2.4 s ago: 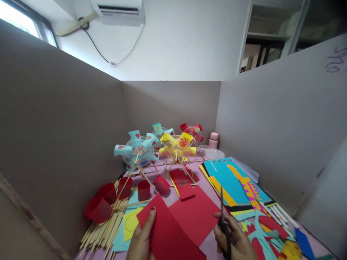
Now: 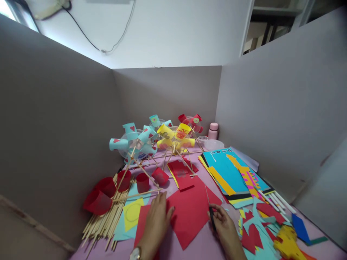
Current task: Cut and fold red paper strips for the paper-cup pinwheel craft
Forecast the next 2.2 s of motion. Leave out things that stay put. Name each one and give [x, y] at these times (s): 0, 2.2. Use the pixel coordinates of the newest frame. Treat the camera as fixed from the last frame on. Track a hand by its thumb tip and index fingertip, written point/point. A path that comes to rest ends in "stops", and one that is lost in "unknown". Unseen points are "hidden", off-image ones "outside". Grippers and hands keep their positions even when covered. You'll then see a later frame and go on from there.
long red paper strip: [144, 227] [144, 212]
wide red paper sheet: [190, 210] [176, 217]
left hand: [169, 206]/[165, 192] [155, 225]/[152, 214]
right hand: [208, 209]/[209, 207] [219, 209]/[215, 199]

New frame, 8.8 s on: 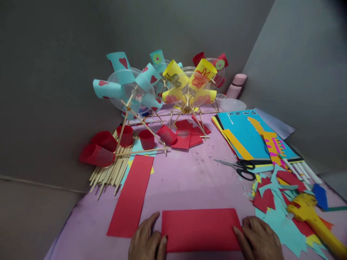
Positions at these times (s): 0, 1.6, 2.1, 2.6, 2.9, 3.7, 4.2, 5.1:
wide red paper sheet: [201, 230] [195, 220] [195, 225] [202, 230] [203, 229] [201, 220] [210, 223] [208, 234]
right hand: [235, 230]/[237, 228] [237, 216]/[236, 227] [236, 219]/[236, 229] [233, 228]/[238, 232] [233, 225]/[237, 230] [234, 219]/[225, 203] [234, 220]/[226, 214] [233, 222]/[226, 225]

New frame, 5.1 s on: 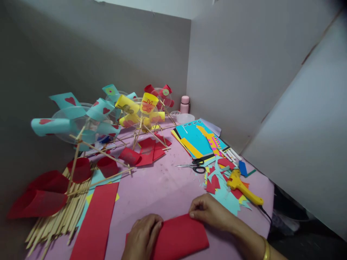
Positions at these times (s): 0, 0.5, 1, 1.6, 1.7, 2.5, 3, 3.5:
wide red paper sheet: [175, 238] [173, 241] [172, 242] [173, 247] [172, 247] [173, 235] [175, 235] [170, 231]
left hand: [161, 220]/[163, 228] [157, 226]/[152, 241] [152, 231]/[153, 236] [137, 248]/[144, 246] [136, 245]/[143, 245] [153, 245]/[169, 225] [164, 248]/[174, 228] [162, 248]/[173, 226]
right hand: [193, 217]/[188, 222] [191, 211]/[189, 218] [192, 210]/[192, 216] [192, 212]/[194, 220] [193, 212]/[194, 220] [192, 208]/[192, 214] [190, 210]/[186, 210] [168, 252]/[162, 226]

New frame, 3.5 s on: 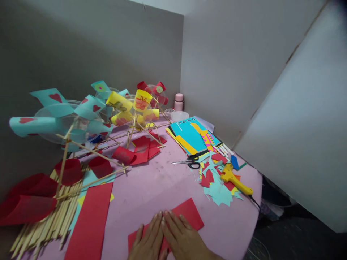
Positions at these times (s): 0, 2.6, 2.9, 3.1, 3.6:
wide red paper sheet: [167, 227] [161, 243] [156, 236] [164, 200] [162, 198]
right hand: [165, 247]/[159, 222] outside/[179, 226] [177, 229]/[171, 231] [180, 207]/[171, 220] [173, 202]/[163, 209]

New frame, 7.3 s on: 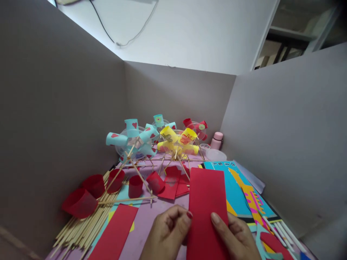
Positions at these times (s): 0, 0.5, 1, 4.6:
wide red paper sheet: [208, 214] [207, 215] [207, 217] [210, 237]
left hand: [193, 214]/[192, 230] [198, 222]/[190, 239] [198, 222]/[191, 238] unknown

